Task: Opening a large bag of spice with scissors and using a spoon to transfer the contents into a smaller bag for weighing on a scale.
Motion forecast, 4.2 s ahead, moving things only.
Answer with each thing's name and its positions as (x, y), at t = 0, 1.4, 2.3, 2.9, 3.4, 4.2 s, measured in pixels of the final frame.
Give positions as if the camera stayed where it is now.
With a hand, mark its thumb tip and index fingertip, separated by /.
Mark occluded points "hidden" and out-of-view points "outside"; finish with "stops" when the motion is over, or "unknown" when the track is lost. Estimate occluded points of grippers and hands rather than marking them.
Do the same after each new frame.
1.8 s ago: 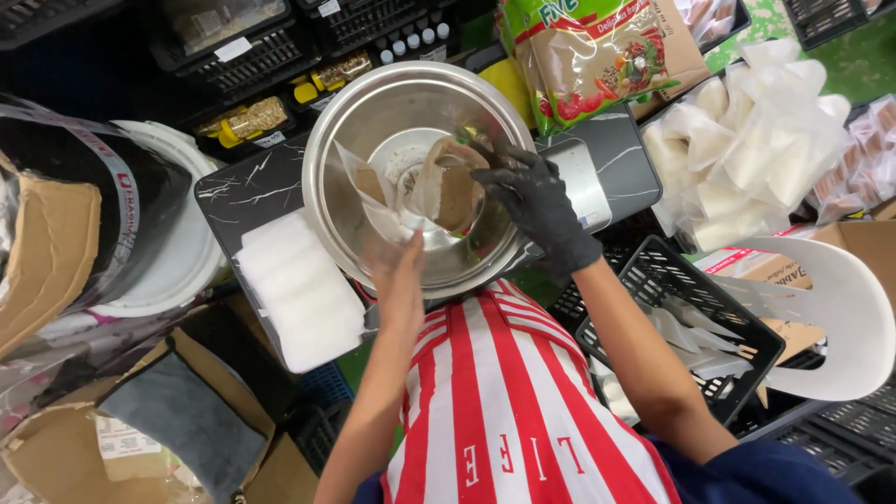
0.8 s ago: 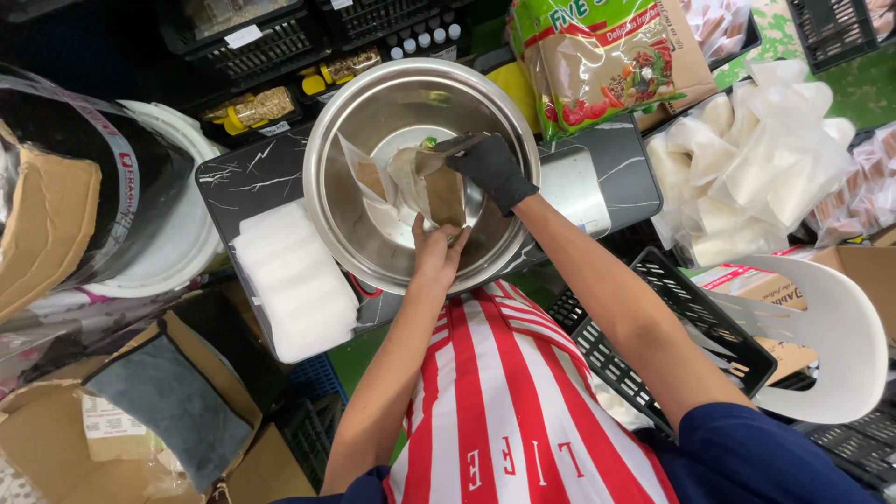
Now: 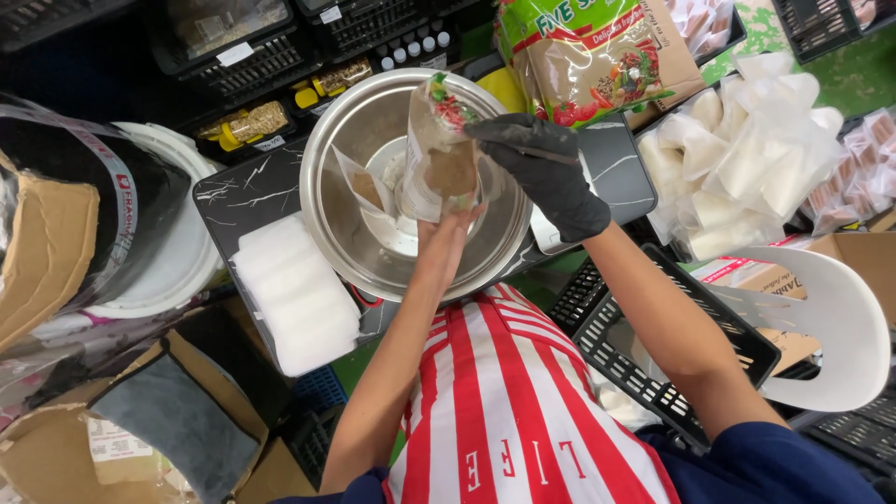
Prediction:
large opened spice bag with printed label: (442, 151) (475, 128) (459, 103) (461, 91) (462, 84) (470, 100)
metal spoon: (515, 147) (520, 195) (511, 168) (501, 154) (504, 165) (526, 162)
left hand: (472, 214)/(444, 170) (478, 207)/(426, 151) (468, 193)/(425, 138) (464, 181)/(417, 126) (459, 172)/(414, 115) (462, 178)/(420, 125)
right hand: (490, 144)/(488, 126) (504, 166)/(488, 134) (495, 143)/(478, 113) (508, 111)/(474, 103) (495, 120)/(473, 99) (503, 150)/(497, 154)

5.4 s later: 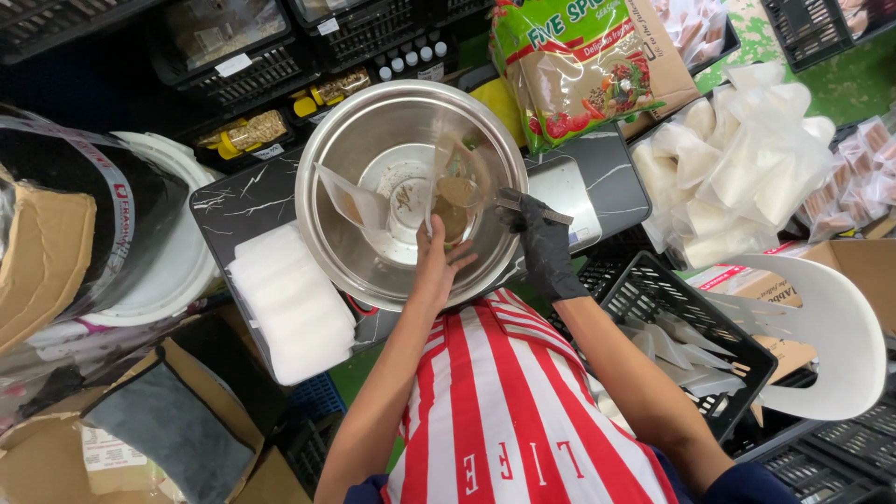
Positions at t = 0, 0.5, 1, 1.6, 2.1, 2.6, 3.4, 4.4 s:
large opened spice bag with printed label: (455, 182) (444, 197) (431, 190) (431, 190) (431, 190) (431, 190) (463, 162) (459, 132)
small clear pouch of spice: (353, 203) (353, 203) (354, 206) (378, 206) (411, 191) (365, 200) stops
metal spoon: (512, 204) (505, 200) (491, 205) (500, 206) (434, 215) (512, 193) (496, 193) (516, 223)
left hand: (433, 209)/(427, 218) (461, 225)/(426, 234) (400, 250)/(301, 176) (410, 232)/(361, 162) (441, 228)/(391, 153) (418, 234)/(324, 180) (439, 214)/(427, 190) (414, 199)/(405, 160)
right hand: (521, 198)/(513, 193) (517, 191)/(503, 183) (501, 195)/(496, 195) (531, 193)/(513, 192) (431, 227)/(428, 219) (511, 194)/(510, 184) (483, 198)/(470, 186) (503, 221)/(491, 199)

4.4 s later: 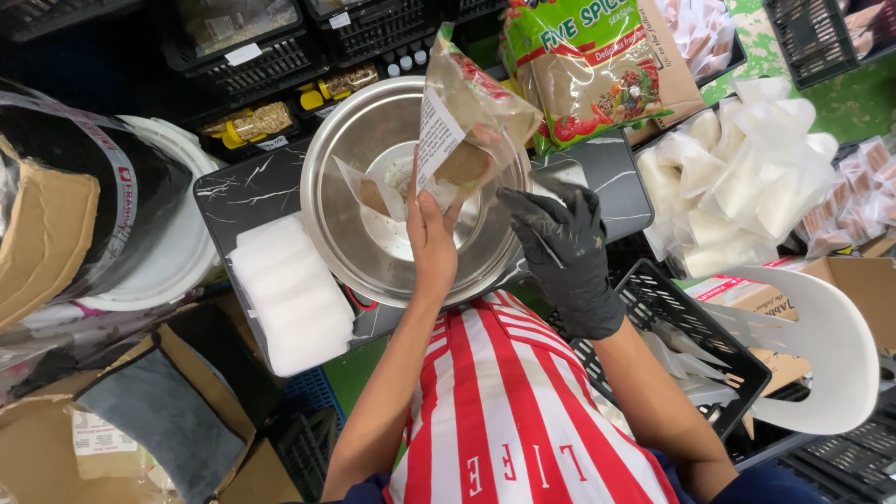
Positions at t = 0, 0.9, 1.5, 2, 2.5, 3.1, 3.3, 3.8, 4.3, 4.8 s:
large opened spice bag with printed label: (469, 126) (472, 134) (480, 137) (473, 123) (465, 126) (470, 157) (469, 166) (451, 197) (447, 190) (447, 190)
metal spoon: (521, 221) (525, 213) (535, 197) (531, 196) (531, 190) (524, 183) (521, 196) (514, 213) (505, 216) (514, 209)
left hand: (419, 193)/(411, 153) (432, 196)/(420, 164) (424, 200)/(410, 158) (425, 194)/(415, 160) (425, 198)/(418, 166) (428, 211)/(422, 186) (430, 209)/(426, 196) (442, 224)/(425, 228) (411, 245)/(400, 249) (426, 207)/(350, 142)
right hand: (508, 218)/(497, 195) (527, 208)/(519, 195) (546, 182)/(538, 171) (544, 180)/(530, 166) (541, 179)/(525, 162) (531, 180)/(521, 160) (531, 195)/(521, 177) (530, 215)/(521, 202) (521, 215)/(510, 205) (524, 199)/(513, 194)

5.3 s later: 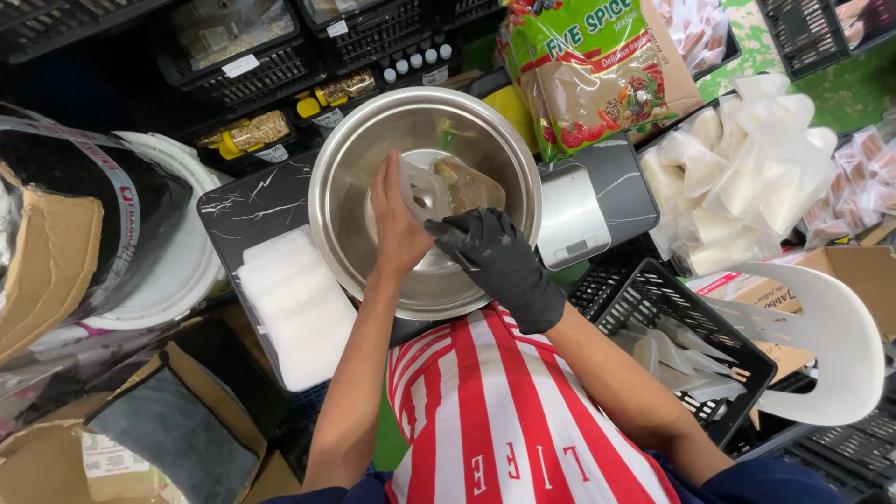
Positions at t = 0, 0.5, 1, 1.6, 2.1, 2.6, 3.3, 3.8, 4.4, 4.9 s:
large opened spice bag with printed label: (469, 188) (469, 188) (469, 188) (469, 188) (469, 188) (469, 188) (429, 203) (468, 191) (506, 179) (484, 150)
small clear pouch of spice: (421, 192) (384, 201) (578, 201) (613, 209) (635, 210) (628, 203) (365, 230) (388, 229) stops
metal spoon: (445, 227) (562, 193) (718, 247) (761, 273) (753, 237) (734, 251) (468, 196) (508, 183) (573, 206) (673, 257)
left hand: (456, 219)/(395, 153) (417, 212)/(358, 157) (608, 230)/(588, 133) (617, 273)/(609, 163) (609, 274)/(575, 171) (633, 224)/(628, 141) (392, 233)/(313, 181) (423, 278)/(319, 238) (479, 162)/(508, 154) (433, 118)/(469, 102)
right hand: (436, 241)/(449, 221) (583, 196)/(572, 177) (774, 250)/(742, 244) (809, 273)/(778, 263) (804, 241)/(767, 233) (794, 255)/(756, 243) (454, 200)/(459, 193) (515, 179)/(506, 171) (595, 214)/(583, 193) (718, 279)/(665, 240)

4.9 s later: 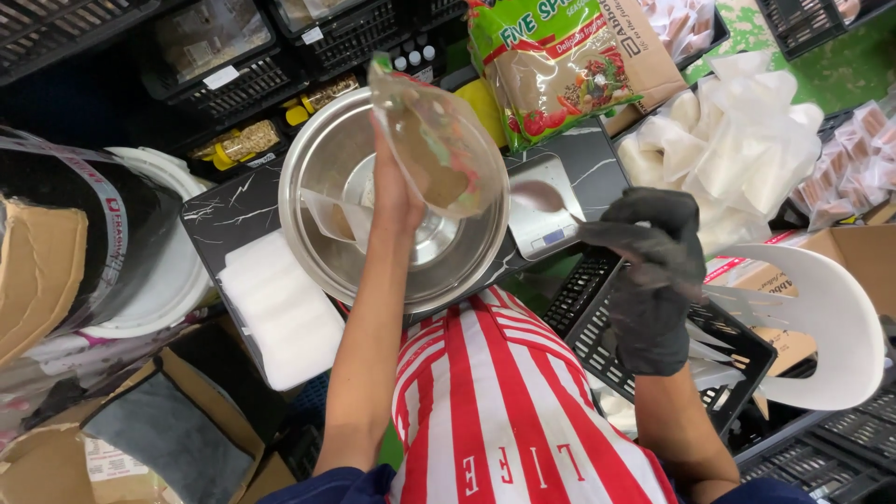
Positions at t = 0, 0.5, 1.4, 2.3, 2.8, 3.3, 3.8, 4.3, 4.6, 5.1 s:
large opened spice bag with printed label: (435, 140) (417, 120) (407, 134) (378, 102) (376, 134) (357, 140) (420, 134) (435, 142) (390, 127) (435, 144)
metal spoon: (591, 228) (432, 263) (415, 251) (456, 210) (463, 208) (503, 200) (509, 209) (509, 209) (490, 192) (503, 212)
left hand: (376, 110)/(417, 93) (354, 98)/(391, 76) (339, 82)/(361, 55) (316, 66)/(319, 39) (378, 124)/(379, 95) (381, 129)/(377, 96) (388, 139)/(382, 102) (388, 130)/(386, 92) (373, 128)/(374, 95) (374, 130)/(381, 97)
right hand: (629, 245)/(587, 212) (475, 163)/(470, 181) (444, 180)/(440, 176) (429, 191)/(443, 175) (440, 187)/(452, 165) (497, 184)/(482, 177) (504, 177)/(500, 212) (537, 183)/(520, 186) (537, 176)/(504, 188) (508, 184)/(496, 196)

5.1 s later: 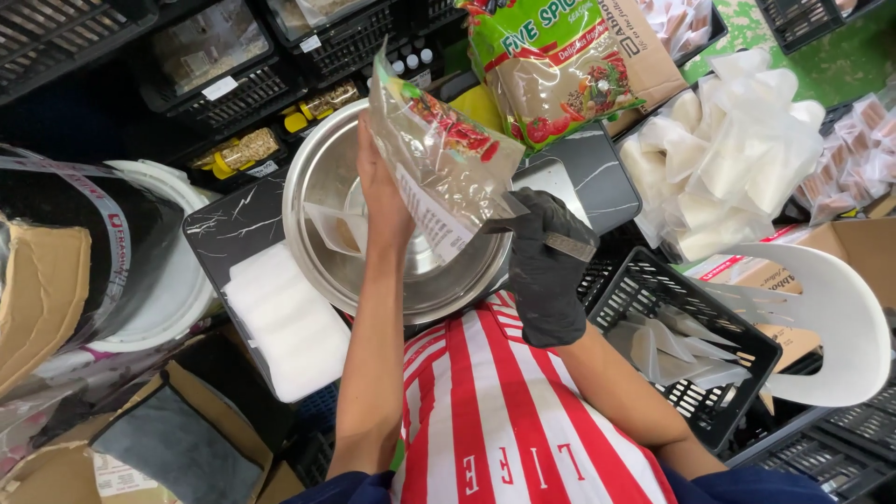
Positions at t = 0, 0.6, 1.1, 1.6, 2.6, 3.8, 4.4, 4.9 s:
large opened spice bag with printed label: (441, 157) (388, 135) (446, 177) (444, 192) (434, 192) (441, 183) (466, 159) (461, 161)
small clear pouch of spice: (336, 231) (336, 231) (336, 231) (336, 231) (377, 208) (347, 216) stops
metal spoon: (511, 224) (504, 206) (505, 203) (507, 200) (407, 241) (475, 209) (502, 203) (528, 197)
left hand: (379, 144)/(386, 111) (405, 146)/(419, 132) (416, 193)/(440, 194) (430, 249)/(414, 233) (433, 225)/(352, 171) (427, 232)/(412, 215) (423, 230)/(422, 178) (410, 228)/(416, 176)
right hand: (516, 197)/(503, 208) (555, 169)/(516, 192) (547, 187)/(516, 199) (547, 189)/(519, 198) (408, 260)/(392, 251) (471, 221)/(467, 207) (496, 233)/(481, 227) (512, 215)/(513, 180)

